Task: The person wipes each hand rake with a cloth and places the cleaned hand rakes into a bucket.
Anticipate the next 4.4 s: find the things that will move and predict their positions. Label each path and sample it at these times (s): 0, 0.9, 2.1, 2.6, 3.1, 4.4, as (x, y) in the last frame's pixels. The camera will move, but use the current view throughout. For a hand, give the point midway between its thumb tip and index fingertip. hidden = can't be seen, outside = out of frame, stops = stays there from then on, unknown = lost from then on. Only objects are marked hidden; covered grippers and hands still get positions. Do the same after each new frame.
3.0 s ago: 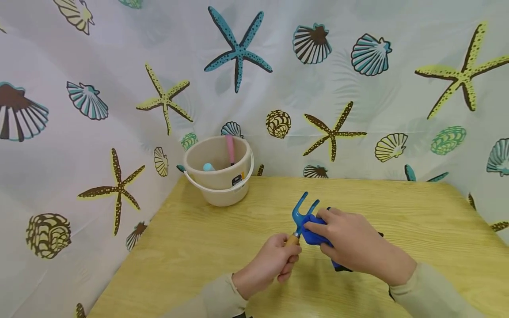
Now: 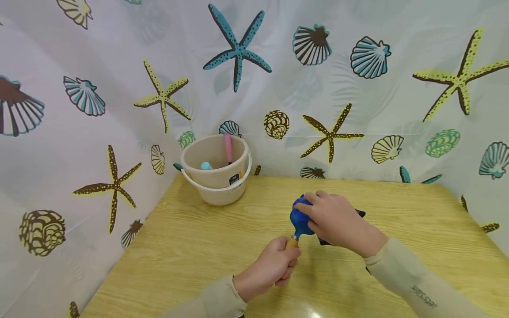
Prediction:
blue hand rake with wooden handle: (297, 233) (303, 233) (302, 244) (304, 243) (298, 232) (297, 237)
blue and black cloth: (307, 218) (312, 204) (313, 235) (314, 232) (326, 233) (313, 230)
right hand: (299, 213) (308, 203) (308, 230) (309, 228) (320, 231) (305, 226)

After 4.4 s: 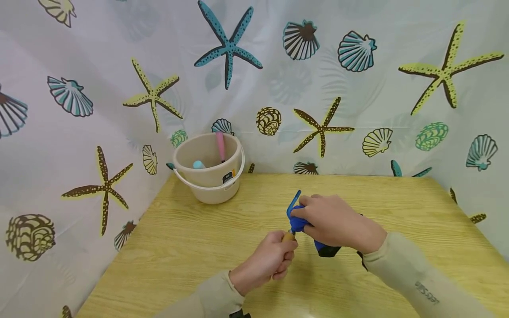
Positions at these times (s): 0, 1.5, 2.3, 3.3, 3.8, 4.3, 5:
blue and black cloth: (307, 224) (301, 220) (296, 225) (316, 211) (309, 223) (324, 208) (321, 206)
left hand: (296, 239) (289, 229) (293, 237) (296, 241) (294, 238) (295, 236) (294, 233)
right hand: (299, 220) (293, 216) (292, 222) (305, 205) (302, 216) (309, 198) (312, 206)

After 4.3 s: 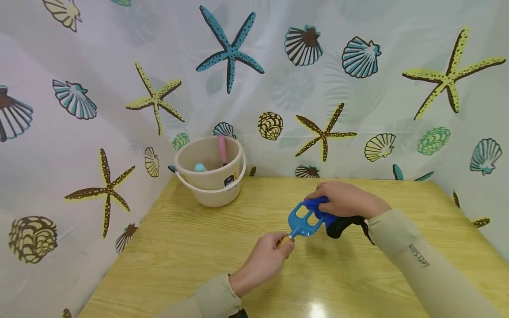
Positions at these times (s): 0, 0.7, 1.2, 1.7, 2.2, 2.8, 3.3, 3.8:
blue hand rake with wooden handle: (296, 231) (295, 228) (285, 229) (290, 224) (245, 169) (210, 141) (218, 162) hidden
blue and black cloth: (324, 213) (321, 211) (299, 226) (322, 208) (333, 213) (337, 237) (343, 247) hidden
left hand: (295, 241) (294, 238) (291, 234) (290, 231) (242, 179) (204, 139) (218, 156) unknown
right hand: (310, 202) (313, 211) (292, 224) (315, 199) (326, 211) (326, 236) (331, 249) unknown

